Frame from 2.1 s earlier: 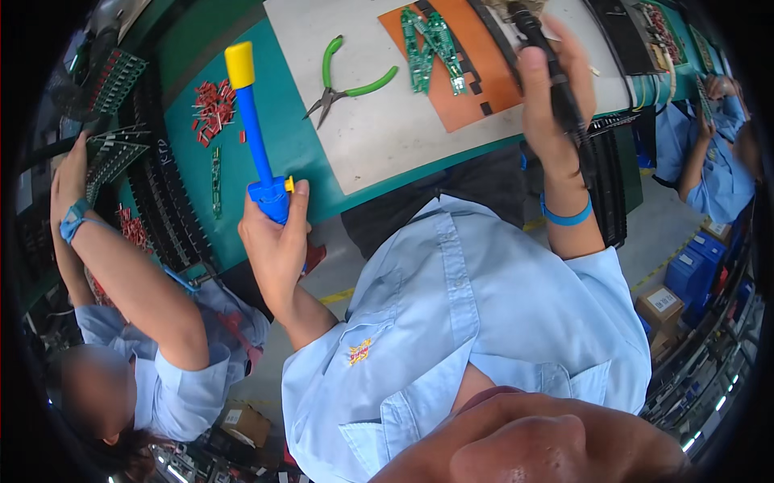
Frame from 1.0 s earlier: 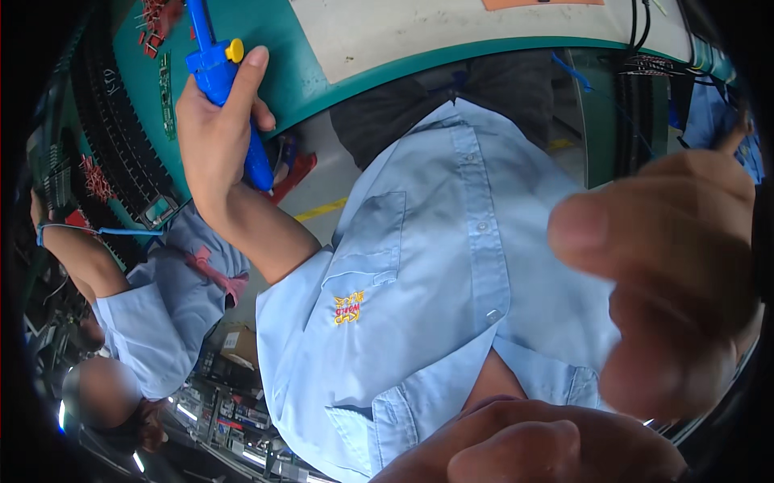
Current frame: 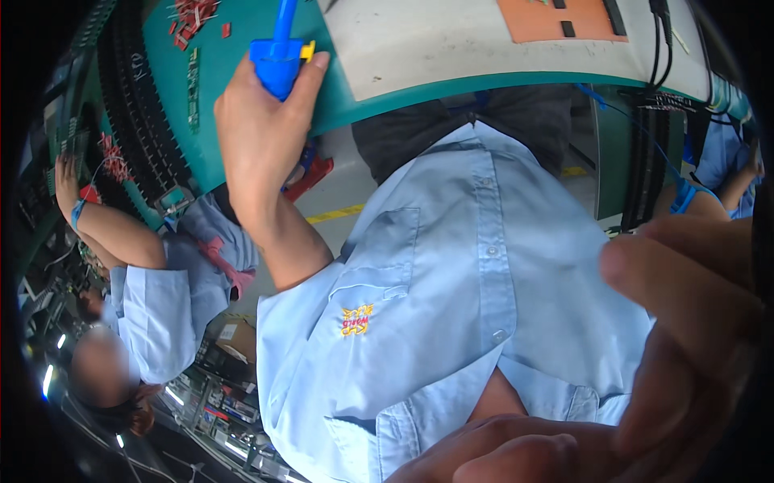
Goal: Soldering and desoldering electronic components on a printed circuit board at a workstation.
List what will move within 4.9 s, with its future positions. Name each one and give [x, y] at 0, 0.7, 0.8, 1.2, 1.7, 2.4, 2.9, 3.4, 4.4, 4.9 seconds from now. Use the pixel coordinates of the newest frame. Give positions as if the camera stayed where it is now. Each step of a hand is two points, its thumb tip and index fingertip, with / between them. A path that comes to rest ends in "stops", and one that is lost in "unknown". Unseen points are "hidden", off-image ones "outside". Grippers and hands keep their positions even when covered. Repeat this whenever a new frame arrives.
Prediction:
blue desoldering pump with yellow cap: [277, 60] [275, 59] [276, 56] [269, 63] [273, 62] [269, 53] [287, 62] [304, 70] [227, 115] [239, 109]
left hand: [320, 61]/[290, 80] [319, 62]/[292, 78] [318, 54]/[287, 66] [313, 56]/[285, 69] [313, 55]/[286, 68] [309, 48]/[281, 59] [327, 42]/[291, 54] [349, 73]/[311, 83] [273, 101]/[258, 107] [284, 102]/[266, 99]
right hand: [601, 367]/[602, 291] [578, 367]/[584, 260] [601, 340]/[605, 219] [590, 390]/[621, 255] [549, 423]/[582, 299] [598, 413]/[620, 311] [565, 431]/[546, 416] [637, 376]/[652, 402] outside outside

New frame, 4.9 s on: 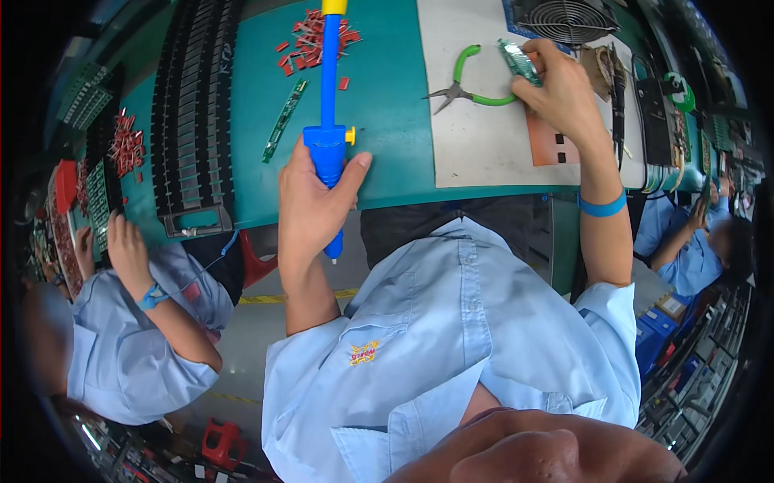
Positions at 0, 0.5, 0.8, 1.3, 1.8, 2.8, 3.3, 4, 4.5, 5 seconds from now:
blue desoldering pump with yellow cap: [327, 145] [251, 187] [252, 203] [258, 147] [251, 138] [281, 132] stops
black soldering iron: [618, 99] [618, 99] [618, 99] [618, 99] [618, 99] [618, 99] [618, 99] [618, 99] [618, 99] [631, 150]
bunch of green circuit boards: [519, 62] [406, 14] [428, 24] stops
narrow green circuit board: [284, 121] [284, 121] [279, 133] [440, 122] [484, 132] [466, 132] [506, 121] [501, 139] [493, 136] [491, 129]
left hand: [363, 156]/[339, 148] [297, 181]/[273, 184] [293, 192]/[271, 196] [277, 157]/[247, 141] [280, 137]/[233, 122] [465, 147]/[454, 122] [489, 149]/[476, 119] [476, 142]/[482, 134] [470, 140]/[471, 136] [469, 139]/[471, 132]
right hand: [522, 75]/[526, 47] [407, 32]/outside [294, 106]/[277, 98] [470, 132]/[473, 119] [506, 155]/[523, 149] [498, 164]/[513, 153] [521, 141]/[532, 131] [556, 125]/[562, 98] [613, 122]/[604, 108] [617, 142]/[628, 128]

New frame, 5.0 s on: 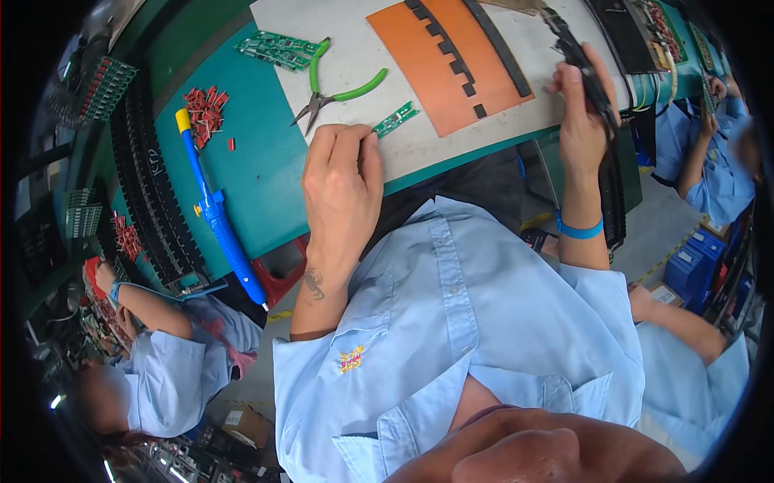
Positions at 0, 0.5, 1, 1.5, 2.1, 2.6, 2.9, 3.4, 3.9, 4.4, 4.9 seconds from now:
black soldering iron: [585, 75] [555, 119] [496, 171] [498, 179] [544, 63] [553, 67] [543, 56] [552, 67] [556, 75] [551, 70] [545, 74]
narrow green circuit board: [389, 122] [401, 123] [399, 123] [401, 122] [409, 118] [404, 117] [404, 115] [400, 118] [228, 143] [404, 118] [402, 121]
left hand: [370, 142]/[369, 135] [379, 143]/[377, 134] [380, 143]/[378, 134] [382, 137]/[381, 131] [391, 132]/[389, 132] [386, 130]/[384, 130] [387, 127]/[382, 126] [383, 132]/[379, 128] [229, 163]/[226, 166] [388, 134]/[382, 133] [384, 140]/[382, 132]
right hand: [568, 68]/[581, 45] [535, 139]/[560, 102] [486, 194]/[486, 154] [492, 195]/[488, 155] [535, 66]/[541, 33] [534, 60]/[533, 33] [534, 59]/[531, 31] [535, 67]/[538, 38] [537, 71]/[538, 39] [536, 70]/[538, 38] [521, 76]/[526, 45]

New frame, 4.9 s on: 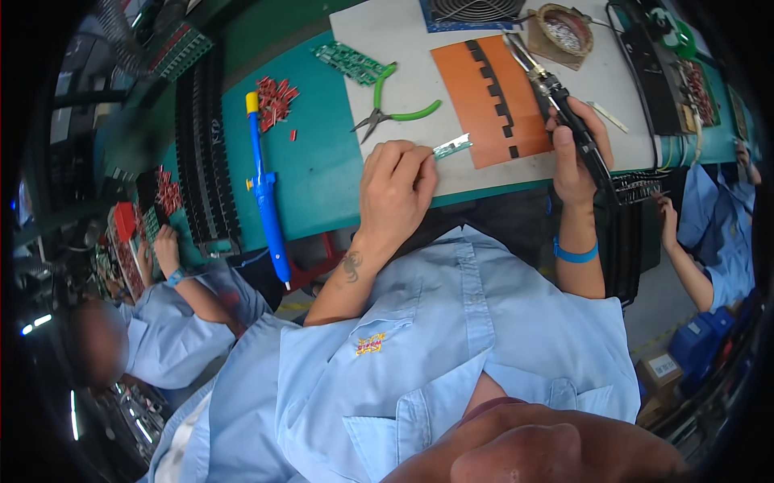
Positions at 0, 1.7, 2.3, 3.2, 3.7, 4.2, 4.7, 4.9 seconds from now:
black soldering iron: [573, 127] [576, 125] [575, 136] [584, 120] [586, 111] stops
left hand: [427, 162]/[427, 155] [435, 152]/[433, 147] [424, 151]/[424, 148] [436, 149]/[434, 144] stops
right hand: [554, 126]/[564, 98] [557, 118]/[564, 95] [549, 118]/[559, 94] [571, 120]/[578, 94] [578, 114]/[580, 90] stops

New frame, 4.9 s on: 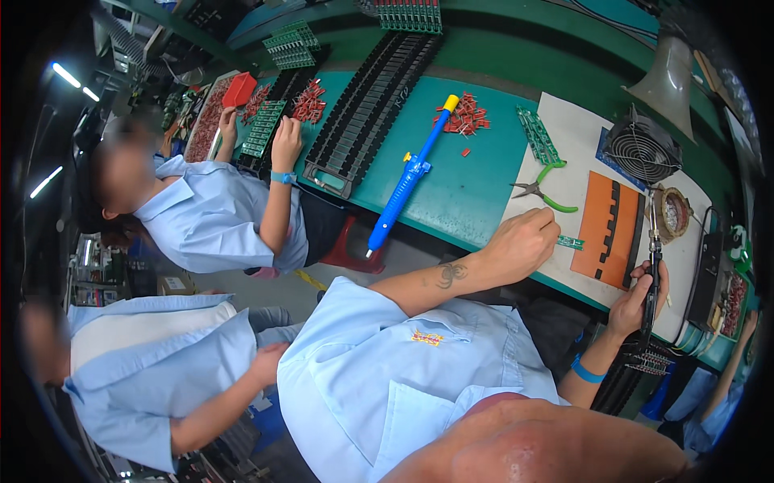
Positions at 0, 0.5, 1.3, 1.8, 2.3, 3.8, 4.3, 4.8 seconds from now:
black soldering iron: [653, 275] [653, 276] [651, 282] [645, 288] [644, 280] [586, 310] stops
right hand: [647, 276]/[658, 260] [646, 277]/[659, 260] [644, 281]/[659, 265] [638, 279]/[653, 263] [638, 274]/[652, 257] [570, 309]/[586, 286] stops

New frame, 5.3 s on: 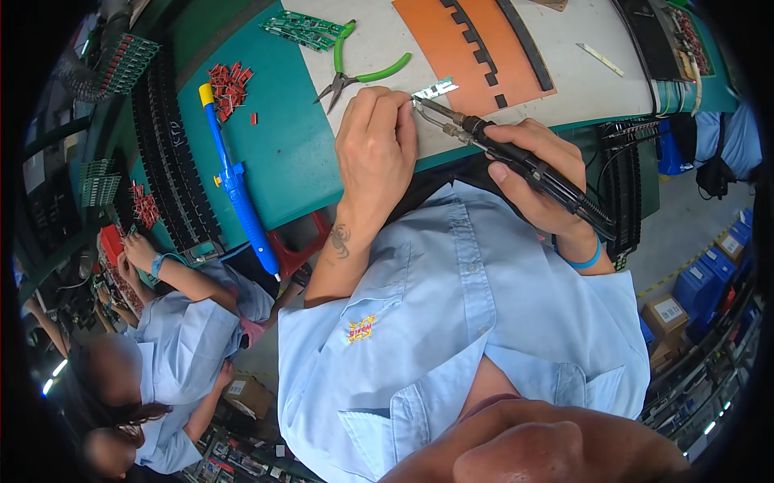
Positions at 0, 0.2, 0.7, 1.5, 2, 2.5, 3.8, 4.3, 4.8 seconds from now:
black soldering iron: [513, 155] [512, 155] [512, 154] [603, 70] [599, 75] [597, 74] [592, 77] [602, 84] [604, 57]
narrow green circuit board: [427, 93] [426, 92] [425, 91] [420, 96] [419, 95] [419, 94] [416, 97] stops
left hand: [405, 110]/[404, 104] [405, 110]/[404, 104] [404, 108]/[402, 100] [397, 108]/[392, 99] [396, 104]/[389, 98] [395, 106]/[387, 101] [386, 114]/[382, 110] stops
right hand: [493, 165]/[491, 128] [493, 166]/[491, 129] [493, 164]/[492, 127] [581, 51]/[594, 28] [576, 60]/[591, 36] [572, 59]/[588, 37] [567, 60]/[584, 37] [579, 64]/[605, 62] [605, 57]/[603, 31]

